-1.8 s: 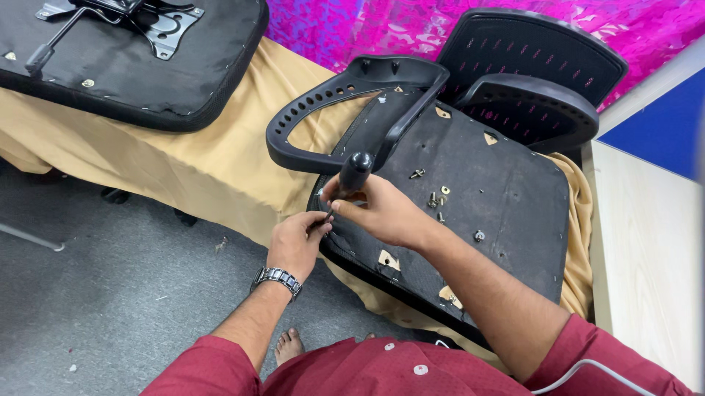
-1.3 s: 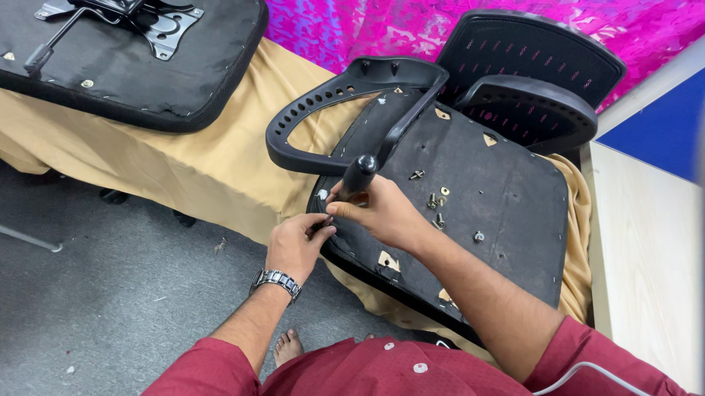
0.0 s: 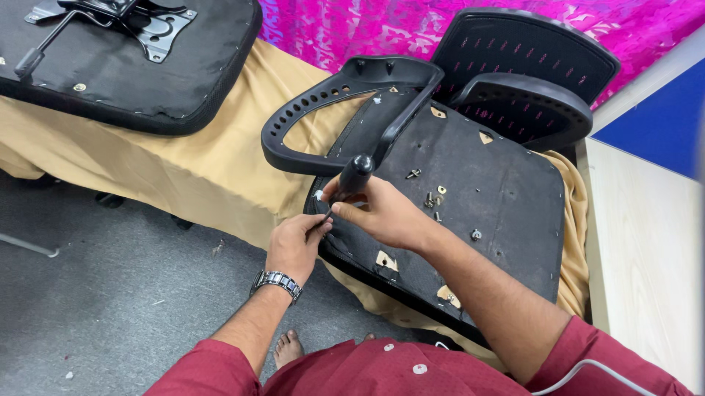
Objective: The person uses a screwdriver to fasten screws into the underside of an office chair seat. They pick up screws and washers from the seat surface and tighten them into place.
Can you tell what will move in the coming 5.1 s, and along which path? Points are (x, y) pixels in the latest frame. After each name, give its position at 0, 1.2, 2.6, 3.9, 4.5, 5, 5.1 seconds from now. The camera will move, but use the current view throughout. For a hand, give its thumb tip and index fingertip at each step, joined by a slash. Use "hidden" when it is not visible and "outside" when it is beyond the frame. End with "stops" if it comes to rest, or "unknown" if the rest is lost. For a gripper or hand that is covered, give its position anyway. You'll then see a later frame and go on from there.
right hand: (332, 208)/(326, 196) (330, 211)/(329, 200) (330, 214)/(335, 204) (332, 217)/(337, 200) (335, 216)/(335, 197) (331, 221)/(335, 206) (333, 219)/(327, 197)

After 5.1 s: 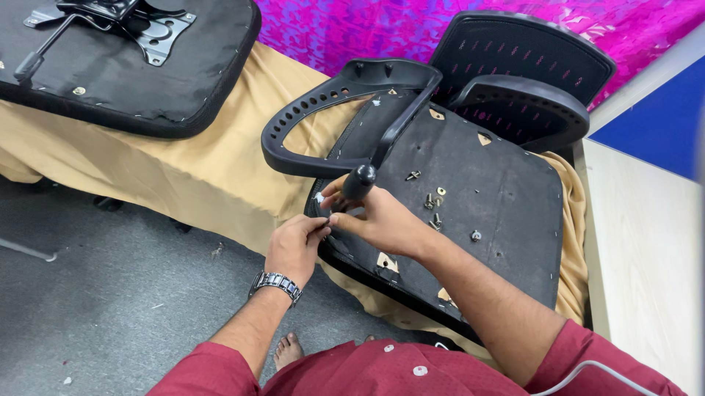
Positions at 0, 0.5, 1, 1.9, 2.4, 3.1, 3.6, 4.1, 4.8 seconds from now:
black-handled screwdriver: (354, 188) (349, 184) (346, 186) (346, 190) (342, 191) (342, 196) (354, 193) (348, 192) (338, 201)
left hand: (327, 227)/(326, 219) (327, 225)/(326, 218) (331, 233)/(324, 224) (329, 229)/(328, 224) (326, 230)/(325, 226) (331, 231)/(324, 227) (329, 232)/(324, 228) (332, 234)/(327, 230) (327, 236)/(325, 234)
right hand: (334, 221)/(327, 199) (331, 215)/(329, 197) (333, 215)/(336, 195) (329, 220)/(329, 205) (327, 219)/(325, 205) (325, 226)/(322, 212) (326, 222)/(339, 211) (327, 224)/(333, 207) (318, 233)/(329, 211)

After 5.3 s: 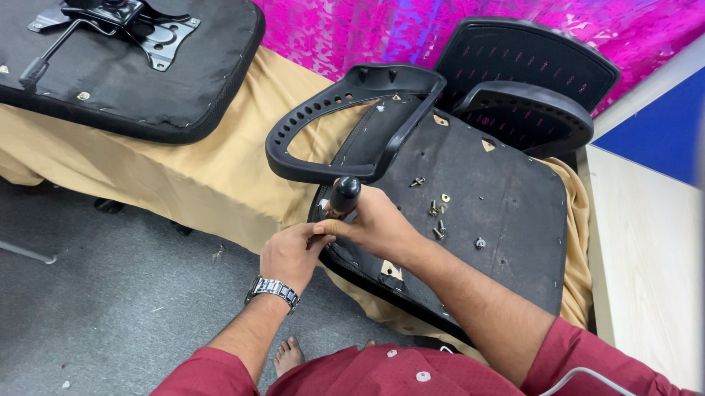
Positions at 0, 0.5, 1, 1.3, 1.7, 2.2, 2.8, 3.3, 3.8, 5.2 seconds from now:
black-handled screwdriver: (343, 199) (348, 195) (344, 195) (338, 200) (354, 197) (352, 196) (347, 201) (441, 178) (464, 217) (428, 177)
right hand: (318, 230)/(329, 211) (322, 228)/(334, 209) (327, 225)/(331, 207) (327, 228)/(326, 207) (330, 226)/(338, 211) (325, 228)/(340, 211) (322, 230)/(334, 215) (423, 187)/(424, 182) (449, 220)/(447, 215) (421, 186)/(422, 169)

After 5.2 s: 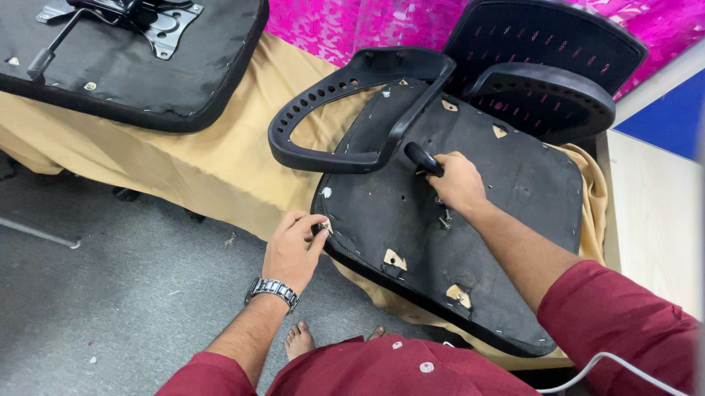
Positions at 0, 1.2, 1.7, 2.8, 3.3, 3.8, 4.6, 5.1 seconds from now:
black-handled screwdriver: (436, 169) (490, 238) (472, 266) (490, 246) (502, 219) (519, 218) (522, 227) (523, 228)
long metal screw: hidden (467, 230) (455, 253) (498, 237) (502, 204) (515, 196) (512, 207) (516, 209)
left hand: (325, 233)/(324, 220) (382, 241)/(385, 237) (440, 266)/(444, 244) (473, 248)/(466, 247) (472, 221)/(467, 218) (463, 208)/(467, 205) (461, 212)/(462, 211) (462, 213)/(462, 212)
right hand: (429, 179)/(430, 161) (467, 240)/(466, 242) (453, 264)/(451, 268) (476, 241)/(476, 254) (489, 212)/(480, 217) (503, 207)/(502, 220) (503, 218)/(501, 229) (504, 219)/(501, 231)

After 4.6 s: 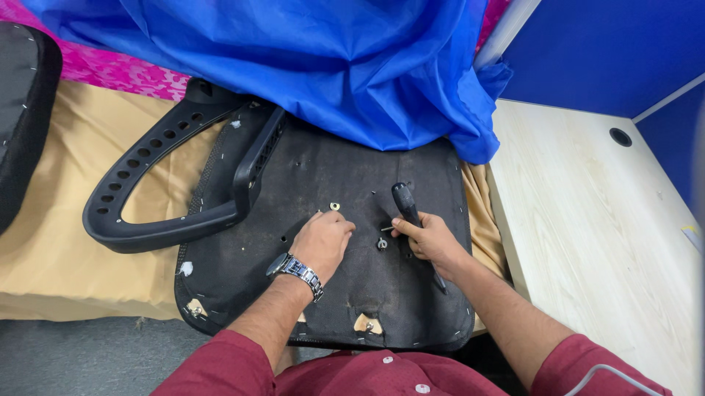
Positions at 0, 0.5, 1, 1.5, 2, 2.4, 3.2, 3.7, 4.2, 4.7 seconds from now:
black-handled screwdriver: (415, 224) (416, 225) (415, 225) (413, 220) (433, 200) (443, 181) (426, 179) (460, 127) (454, 130) (449, 131)
long metal screw: (387, 229) (388, 229) (389, 229) (387, 224) (406, 196) (418, 177) (403, 177) stops
left hand: (350, 231)/(352, 228) (352, 231)/(353, 229) (353, 240)/(353, 232) (349, 239)/(350, 229) (369, 217)/(369, 214) (395, 194)/(397, 191) (407, 183)/(403, 180) (405, 182)/(406, 178) (406, 181)/(406, 177) (416, 182)/(409, 173)
right hand: (395, 221)/(397, 232) (396, 222)/(398, 234) (396, 222)/(397, 232) (394, 217)/(396, 229) (415, 190)/(415, 202) (427, 173)/(427, 181) (408, 172)/(411, 182) (453, 120)/(450, 122) (444, 126)/(441, 127) (434, 130)/(436, 129)

